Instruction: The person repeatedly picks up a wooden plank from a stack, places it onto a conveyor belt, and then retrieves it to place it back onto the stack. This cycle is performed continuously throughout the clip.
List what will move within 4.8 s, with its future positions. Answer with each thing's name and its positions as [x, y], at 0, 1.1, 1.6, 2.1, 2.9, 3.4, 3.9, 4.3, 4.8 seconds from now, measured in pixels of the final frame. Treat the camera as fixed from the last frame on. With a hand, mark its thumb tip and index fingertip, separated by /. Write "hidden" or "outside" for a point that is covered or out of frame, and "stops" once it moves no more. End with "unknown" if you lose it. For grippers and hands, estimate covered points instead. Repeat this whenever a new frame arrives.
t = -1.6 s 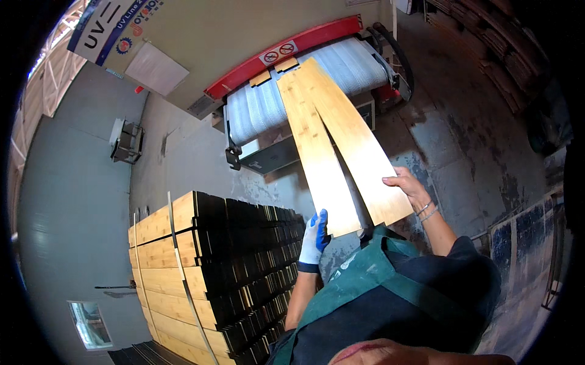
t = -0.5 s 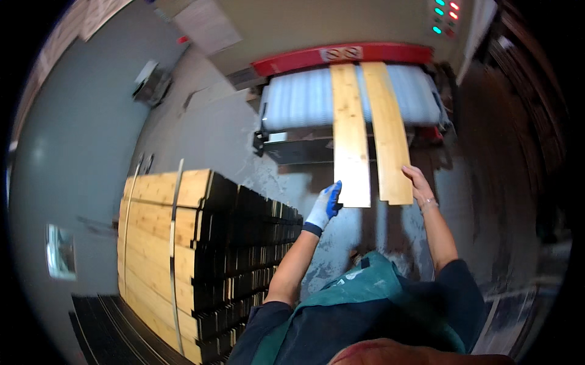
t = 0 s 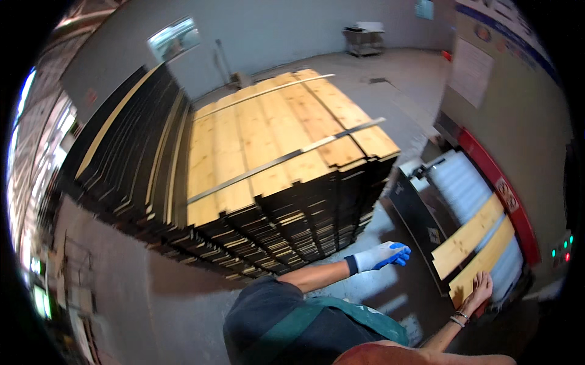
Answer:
light wooden plank: [484, 260] hidden [505, 229] [505, 229] [505, 229] [505, 229] hidden hidden hidden
light wooden plank: hidden [80, 139] [121, 90] [296, 154] [424, 259] [431, 253] [445, 261] [456, 246] [461, 233]
light wooden plank: hidden [80, 150] [135, 95] [245, 158] [416, 258] [424, 243] [429, 223] [440, 213] [444, 208]
left hand: [405, 246]/[410, 252] [68, 178]/[57, 167] [76, 219]/[73, 194] [210, 234]/[252, 224] [371, 293]/[384, 271] [385, 272]/[383, 276] [389, 244]/[386, 249] [409, 227]/[403, 232] [406, 215]/[407, 224]
right hand: [486, 275]/[486, 272] [83, 126]/[94, 125] [109, 91]/[106, 95] [279, 219]/[286, 172] [414, 297]/[414, 289] [417, 289]/[415, 283] [419, 296]/[419, 290] [436, 274]/[436, 268] [448, 263]/[444, 258]

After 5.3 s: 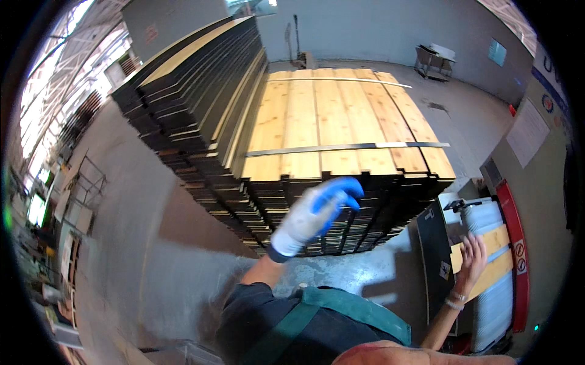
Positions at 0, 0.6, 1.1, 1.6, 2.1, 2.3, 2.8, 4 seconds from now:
light wooden plank: [192, 47] [168, 61] [207, 50] [314, 128] [450, 280] [452, 306] [454, 310] [474, 320]
light wooden plank: hidden hidden [227, 58] [328, 147] [412, 236] [432, 263] [461, 305] [481, 293]
left hand: [346, 196]/[356, 189] [155, 99]/[148, 87] [188, 104]/[181, 80] [293, 208]/[304, 185] [400, 268]/[406, 285] [391, 309]/[411, 297] [406, 306]/[405, 312] [439, 290]/[429, 294]
right hand: [477, 245]/[476, 236] [198, 42]/[214, 59] [231, 33]/[231, 35] [382, 143]/[367, 140] [435, 295]/[434, 289] [433, 318]/[432, 315] [423, 328]/[422, 322] [447, 337]/[445, 331]

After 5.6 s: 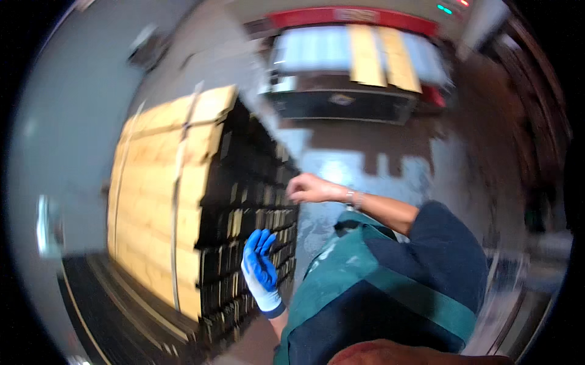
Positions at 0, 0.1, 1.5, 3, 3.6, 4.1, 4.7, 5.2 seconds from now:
light wooden plank: hidden hidden hidden [353, 107] [381, 95] [358, 73] [358, 66] [346, 55]
light wooden plank: hidden hidden outside [379, 103] [352, 75] [334, 61] [304, 67] [304, 67]
left hand: [245, 255]/[255, 236] [238, 265]/[246, 244] unknown
right hand: [287, 197]/[287, 196] [282, 202]/[282, 202] outside/[91, 364] [364, 141]/[358, 141] [393, 139]/[386, 138] [366, 107]/[360, 107] [384, 99]/[380, 99] [203, 136]/[198, 141]

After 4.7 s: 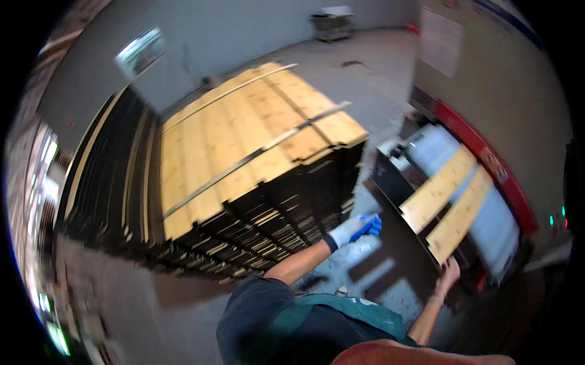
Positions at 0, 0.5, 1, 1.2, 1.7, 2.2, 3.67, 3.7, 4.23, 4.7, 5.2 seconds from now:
light wooden plank: hidden [65, 199] [59, 211] [70, 192] [85, 222] [356, 241] [462, 265] [463, 263] [470, 249] [474, 241] [444, 278]
light wooden plank: hidden hidden hidden [93, 183] [137, 193] hidden [451, 242] [452, 240] [458, 224] [457, 214] [457, 214]
left hand: [374, 216]/[380, 221] [132, 254]/[133, 234] [74, 236]/[65, 224] [81, 233]/[72, 216] [138, 278]/[144, 252] [310, 269]/[340, 269] [375, 268]/[390, 258] [380, 266]/[390, 257] [410, 239]/[407, 245] [403, 229]/[406, 241] [159, 248]/[177, 226]
right hand: [451, 256]/[450, 253] [327, 157]/[320, 154] [73, 170]/[94, 172] [78, 163]/[94, 156] [137, 169]/[143, 160] [358, 258]/[364, 248] [433, 298]/[430, 293] [434, 297]/[432, 291] [447, 282]/[444, 276] [461, 278]/[460, 274] [340, 164]/[334, 161]

